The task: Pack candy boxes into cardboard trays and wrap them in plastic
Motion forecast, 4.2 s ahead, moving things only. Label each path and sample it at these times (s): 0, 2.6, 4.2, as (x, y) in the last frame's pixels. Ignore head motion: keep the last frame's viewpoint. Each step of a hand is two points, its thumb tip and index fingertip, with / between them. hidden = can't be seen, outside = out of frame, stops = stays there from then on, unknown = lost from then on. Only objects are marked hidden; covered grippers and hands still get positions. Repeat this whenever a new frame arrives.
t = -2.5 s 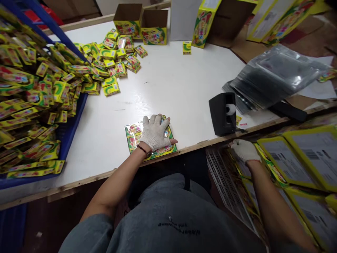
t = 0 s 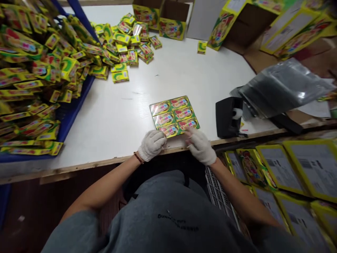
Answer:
plastic-wrapped pack of candy boxes: (174, 117) (177, 115) (179, 107)
left hand: (165, 140)/(166, 143) (161, 124)/(165, 119) (173, 128)/(177, 128)
right hand: (191, 139)/(185, 131) (190, 104)/(193, 100) (221, 143)/(227, 150)

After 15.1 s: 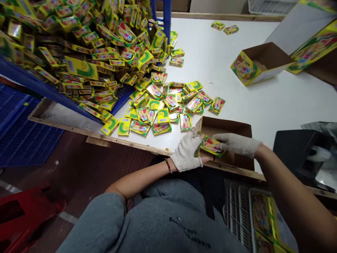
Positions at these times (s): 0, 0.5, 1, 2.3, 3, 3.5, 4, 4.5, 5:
open yellow cardboard tray: (225, 143) (217, 140) stops
small stack of yellow candy boxes: hidden (161, 117) (210, 122) (204, 127) (199, 129) stops
yellow candy box: hidden hidden hidden hidden hidden (171, 117) (201, 125) (209, 142) (215, 154)
left hand: (210, 157)/(203, 134) (171, 127)/(169, 118) (204, 128)/(199, 131) (207, 160)/(204, 153) (170, 124)/(173, 119) (165, 124)/(168, 117) (191, 131)/(194, 121) (198, 153)/(196, 153) (184, 125)/(182, 116)

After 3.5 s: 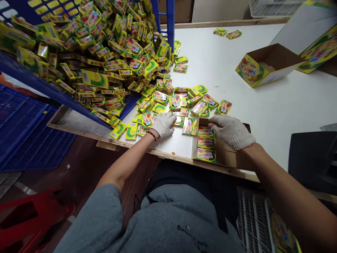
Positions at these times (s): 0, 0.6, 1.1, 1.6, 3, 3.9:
yellow candy box: (176, 121) (207, 128) (217, 145) (224, 157) (226, 159) (226, 159)
yellow candy box: hidden hidden hidden hidden (185, 119) (232, 127)
left hand: (170, 128)/(173, 121) (197, 135)/(200, 124) (206, 156)/(204, 157) (190, 128)/(187, 119) (177, 127)/(177, 111) (226, 151)/(219, 149)

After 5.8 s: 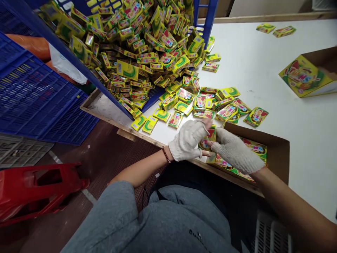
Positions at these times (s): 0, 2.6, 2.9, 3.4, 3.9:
yellow candy box: hidden (198, 130) (186, 144) (202, 139) (224, 131)
yellow candy box: (150, 125) (150, 125) (157, 127) hidden hidden
left hand: (207, 149)/(211, 124) (181, 126)/(181, 130) (159, 132)/(158, 128) (177, 126)/(181, 128) (182, 119)/(189, 119)
right hand: (208, 140)/(203, 137) (195, 132)/(197, 132) (192, 144)/(189, 145) (185, 141)/(180, 133) (221, 131)/(213, 126)

